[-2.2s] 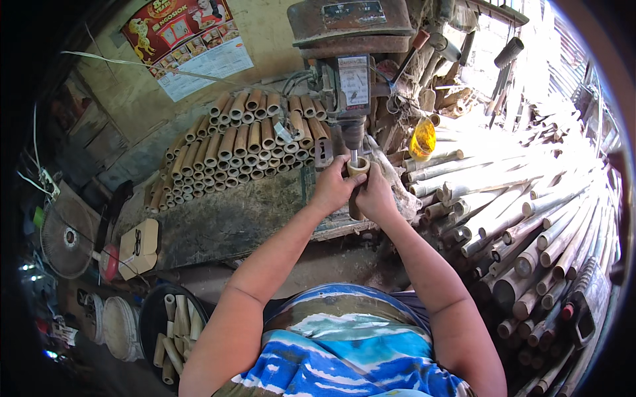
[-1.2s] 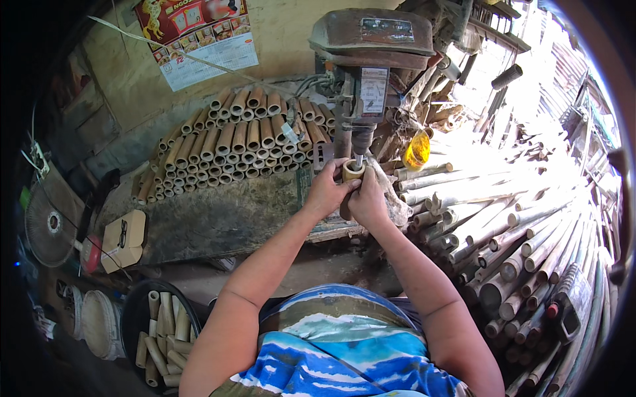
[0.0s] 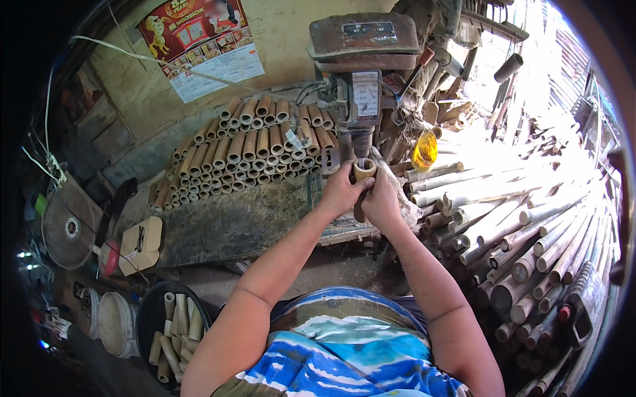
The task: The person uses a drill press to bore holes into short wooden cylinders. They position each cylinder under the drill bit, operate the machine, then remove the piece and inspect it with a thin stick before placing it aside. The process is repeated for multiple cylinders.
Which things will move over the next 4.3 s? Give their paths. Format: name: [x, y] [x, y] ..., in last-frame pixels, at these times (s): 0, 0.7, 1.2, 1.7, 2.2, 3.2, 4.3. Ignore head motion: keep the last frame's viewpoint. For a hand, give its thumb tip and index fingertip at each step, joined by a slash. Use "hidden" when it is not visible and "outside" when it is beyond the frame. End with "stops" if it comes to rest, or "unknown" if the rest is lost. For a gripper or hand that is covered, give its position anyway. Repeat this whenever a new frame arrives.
short hollow bamboo tube: [364, 173] [362, 170] [364, 162] [371, 161] [370, 167] [363, 161] [368, 177]
left hand: [369, 181]/[362, 164] [368, 180]/[358, 159] [369, 171]/[358, 148] [376, 169]/[365, 149] [376, 176]/[362, 153] [367, 170]/[359, 148] [371, 187]/[362, 166]
right hand: [369, 186]/[372, 170] [369, 185]/[369, 167] [366, 174]/[370, 161] [374, 174]/[377, 158] [375, 181]/[377, 165] [364, 174]/[369, 161] [368, 190]/[373, 175]

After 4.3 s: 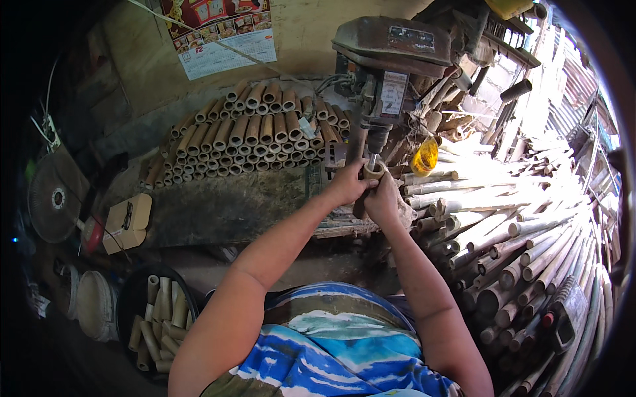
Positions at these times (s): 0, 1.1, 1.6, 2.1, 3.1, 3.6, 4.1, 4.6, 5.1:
short hollow bamboo tube: [373, 174] [359, 200] [352, 231] [360, 229] [360, 212] [365, 192] [363, 180] [365, 171] [369, 171]
left hand: [375, 184]/[368, 163] [363, 210]/[357, 190] [352, 241]/[347, 218] [351, 243]/[344, 215] [359, 224]/[357, 200] [362, 200]/[363, 181] [359, 190]/[360, 171] [363, 182]/[361, 164] [366, 180]/[362, 157]
right hand: [372, 187]/[378, 173] [361, 216]/[367, 200] [373, 228]/[358, 236] [390, 220]/[384, 223] [355, 218]/[364, 203] [361, 195]/[373, 181] [356, 185]/[369, 170] [358, 176]/[371, 167] [364, 176]/[375, 164]

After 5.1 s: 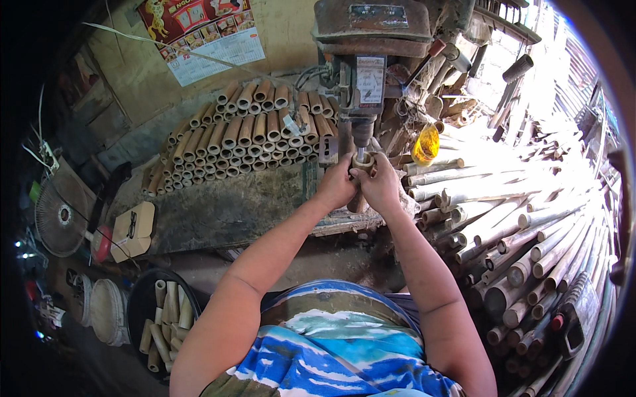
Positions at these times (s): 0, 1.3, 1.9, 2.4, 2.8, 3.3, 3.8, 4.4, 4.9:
left hand: [359, 175]/[354, 151] [354, 178]/[349, 155] [362, 174]/[357, 152] [356, 180]/[353, 157] [354, 175]/[354, 151] [352, 188]/[353, 161] [354, 179]/[356, 156] [349, 180]/[350, 153] [354, 170]/[356, 144]

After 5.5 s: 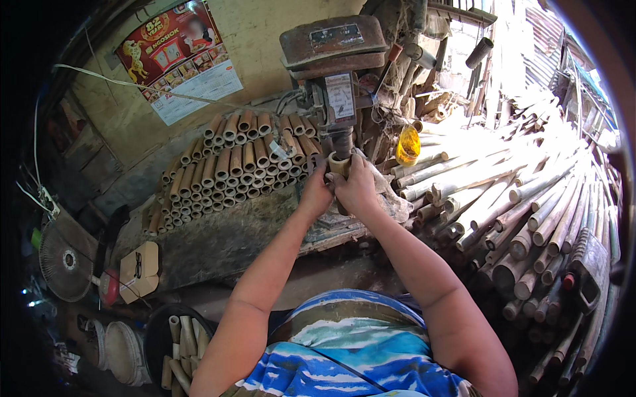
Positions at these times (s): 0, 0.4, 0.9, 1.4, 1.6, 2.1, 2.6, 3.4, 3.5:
short hollow bamboo tube: [340, 167] [350, 169] [341, 167] [342, 171] [338, 167] [345, 179] [351, 174] [348, 233] [348, 236]
left hand: [338, 181]/[334, 158] [343, 187]/[343, 162] [340, 180]/[337, 157] [341, 185]/[338, 161] [338, 179]/[332, 155] [343, 193]/[341, 171] [344, 190]/[345, 169] [345, 247]/[340, 219] [345, 249]/[340, 220]
right hand: [338, 176]/[350, 160] [348, 178]/[360, 162] [339, 175]/[352, 161] [338, 181]/[353, 161] [336, 176]/[350, 162] [344, 188]/[355, 171] [347, 183]/[360, 167] [351, 243]/[352, 221] [350, 244]/[351, 222]

